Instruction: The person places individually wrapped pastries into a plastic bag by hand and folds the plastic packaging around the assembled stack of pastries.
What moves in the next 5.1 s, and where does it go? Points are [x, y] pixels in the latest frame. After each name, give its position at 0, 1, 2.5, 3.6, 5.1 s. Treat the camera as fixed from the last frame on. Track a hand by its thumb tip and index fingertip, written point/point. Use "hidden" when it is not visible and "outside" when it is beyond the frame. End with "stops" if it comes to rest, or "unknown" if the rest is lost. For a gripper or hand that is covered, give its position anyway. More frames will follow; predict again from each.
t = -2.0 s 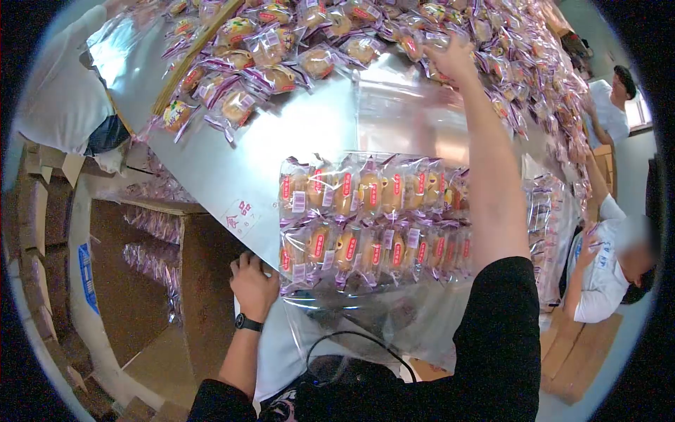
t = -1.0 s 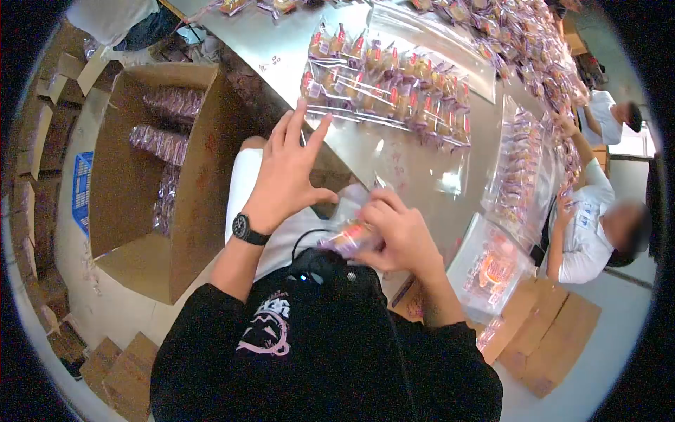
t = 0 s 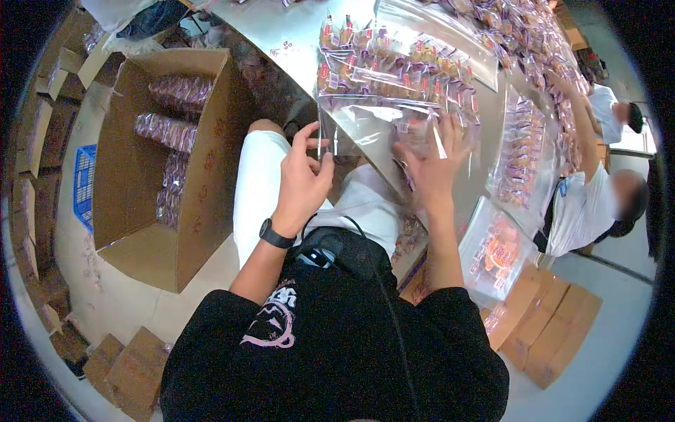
pastry in purple-edged wrapper: [413, 137] [365, 133] [339, 130] [337, 126] [325, 125]
pastry in purple-edged wrapper: hidden hidden hidden [363, 130] [348, 112]
pastry in purple-edged wrapper: hidden [421, 160] [421, 160] [421, 160] [378, 129]
left hand: [330, 158]/[317, 128] [328, 158]/[318, 132] [334, 157]/[320, 113] [327, 144]/[312, 120] [325, 140]/[314, 120]
right hand: [399, 146]/[432, 115] [353, 151]/[384, 122] [348, 161]/[359, 122] [356, 153]/[373, 122] [373, 152]/[390, 119]

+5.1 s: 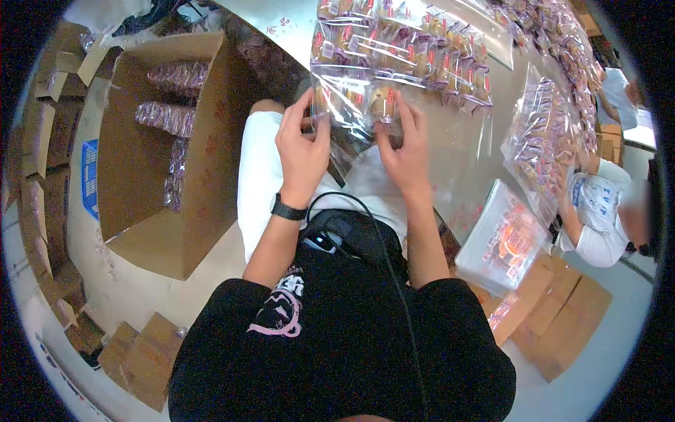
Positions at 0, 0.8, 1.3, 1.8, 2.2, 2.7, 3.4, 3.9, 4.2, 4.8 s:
pastry in purple-edged wrapper: [325, 100] [319, 77] stops
pastry in purple-edged wrapper: [384, 103] [373, 84] stops
pair of wrapped pastries: hidden hidden hidden outside outside [471, 174] [414, 164] [404, 146] [401, 150] [402, 131]
pastry in purple-edged wrapper: hidden hidden hidden hidden hidden [514, 220] [430, 196] [452, 181] [452, 187] [437, 171]
left hand: [325, 116]/[312, 95] [330, 123]/[297, 103] [273, 123]/[254, 108] [294, 124]/[276, 103] [310, 146]/[295, 117] [292, 148]/[290, 141] [408, 180]/[406, 130] [419, 173]/[393, 117] [418, 177]/[387, 107] [414, 158]/[413, 129]
right hand: [379, 128]/[397, 92] [375, 139]/[403, 109] [462, 128]/[484, 109] outside outside [467, 218]/[493, 174] [402, 204]/[431, 170] [430, 188]/[453, 155] [438, 200]/[443, 159] [441, 184]/[439, 168]

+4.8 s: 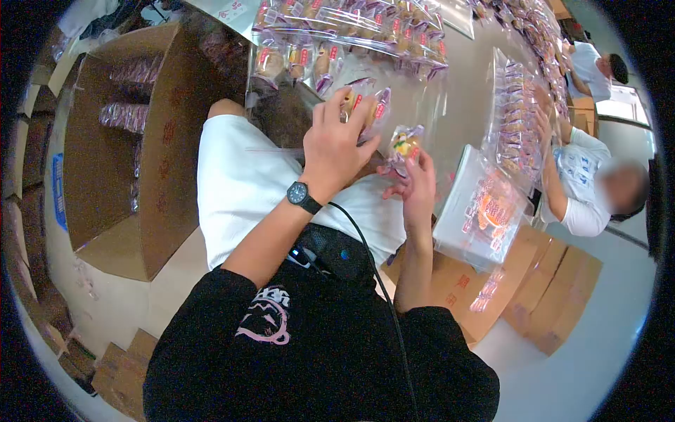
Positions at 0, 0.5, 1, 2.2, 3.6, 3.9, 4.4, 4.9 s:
pair of wrapped pastries: [361, 108] [366, 98] [361, 88] [364, 71] [363, 69] [364, 67] [365, 83] [365, 83]
pastry in purple-edged wrapper: [404, 148] [402, 118] [411, 103] [405, 87] [418, 88] [427, 91] [430, 105] [430, 105]
left hand: [377, 135]/[372, 103] [371, 130]/[377, 94] [364, 115]/[382, 93] [365, 106]/[389, 75] [383, 100]/[397, 79] [381, 107]/[400, 93] [418, 125]/[430, 95] [365, 173]/[380, 158]
right hand: [409, 160]/[406, 146] [406, 124]/[417, 111] [428, 109]/[426, 101] [375, 107]/[386, 76] [397, 105]/[415, 97] [420, 104]/[431, 103] [466, 126]/[468, 131] [471, 10]/[495, 6]

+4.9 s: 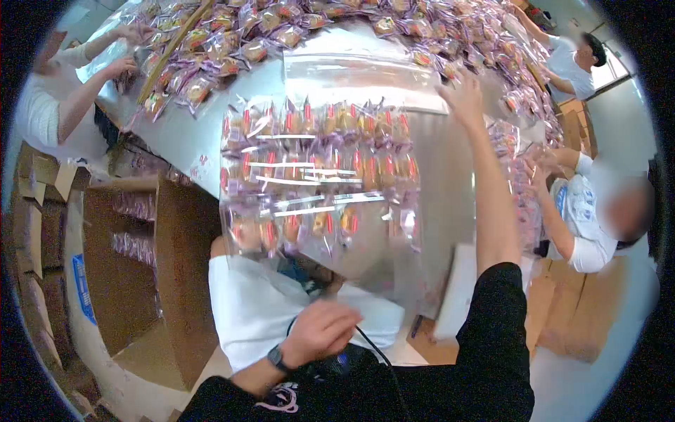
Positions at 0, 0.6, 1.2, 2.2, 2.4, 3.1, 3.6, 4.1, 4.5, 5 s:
pastry in purple-edged wrapper: hidden hidden hidden [347, 322] [367, 316] [382, 284] [392, 258] [392, 242] [391, 241] [396, 246]
two pastries in purple-edged wrappers: hidden [423, 29] [440, 32] [440, 324] [459, 269] [451, 255] stops
left hand: [350, 326]/[358, 317] [233, 325]/[222, 319] [233, 321]/[223, 315] [350, 338]/[339, 318] [360, 333]/[367, 318] [381, 304]/[372, 284] [387, 282]/[378, 264] [387, 270]/[381, 252] [387, 271]/[381, 255] [387, 274]/[399, 256]
right hand: [437, 85]/[461, 68] [413, 33]/[426, 22] [437, 31]/[442, 18] [457, 342]/[453, 300] [451, 275]/[470, 252] [441, 257]/[464, 241] stops

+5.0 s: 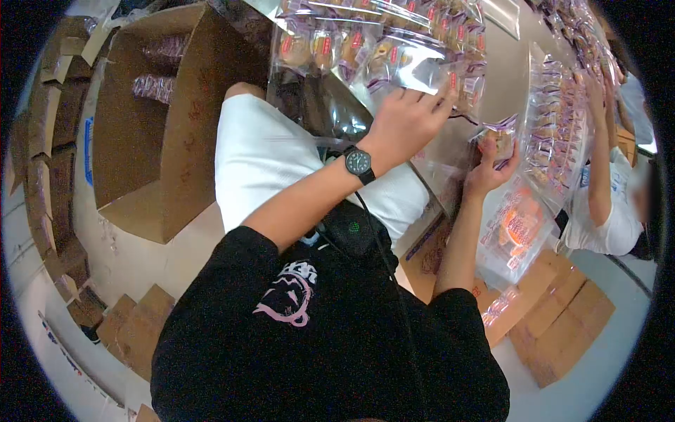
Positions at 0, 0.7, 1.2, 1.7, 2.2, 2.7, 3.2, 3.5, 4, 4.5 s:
two pastries in purple-edged wrappers: [497, 142] [499, 145] [501, 146] [498, 147] [497, 146] [433, 175] [441, 127] [428, 130] [403, 145] [396, 153]
left hand: [432, 114]/[451, 95] [427, 100]/[439, 85] [423, 98]/[439, 80] [412, 104]/[435, 76] [397, 86]/[416, 60] [397, 94]/[420, 69] [388, 110]/[400, 71] [402, 147]/[373, 92] [393, 161]/[373, 99] [395, 175]/[389, 112]
right hand: [490, 138]/[510, 137] [491, 138]/[512, 138] [493, 139]/[512, 140] [493, 143]/[514, 139] [489, 139]/[510, 135] [409, 192]/[458, 149] [440, 149]/[460, 114] [490, 168]/[442, 104] [449, 145]/[430, 121] [434, 146]/[439, 116]

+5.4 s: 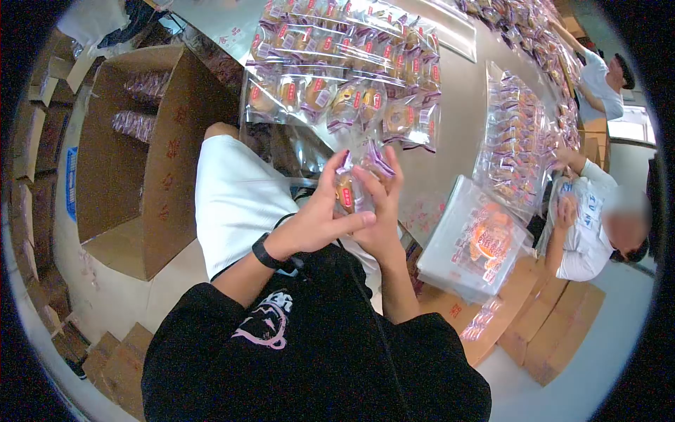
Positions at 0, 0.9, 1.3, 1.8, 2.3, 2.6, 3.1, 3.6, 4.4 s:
pair of wrapped pastries: [358, 103] [362, 107] [356, 106] [344, 106] [342, 107] [346, 113] [338, 117] [333, 113] [335, 106]
two pastries in purple-edged wrappers: [359, 185] [399, 178] [390, 172] [372, 159] [378, 148] [377, 150] [378, 142] [374, 122] [374, 110]
left hand: [369, 215]/[345, 156] [361, 134]/[384, 102] [373, 131]/[376, 102] [362, 125]/[373, 102] [353, 133]/[370, 102] [356, 133]/[369, 110] [350, 131]/[355, 110] [351, 125]/[352, 100] [352, 121]/[356, 91]
right hand: [331, 214]/[356, 164] [378, 195]/[415, 170] [362, 196]/[401, 164] [361, 176]/[384, 157] [366, 165]/[393, 155] [367, 165]/[388, 152] [372, 145]/[389, 129] [361, 129]/[380, 98] [375, 128]/[383, 92]

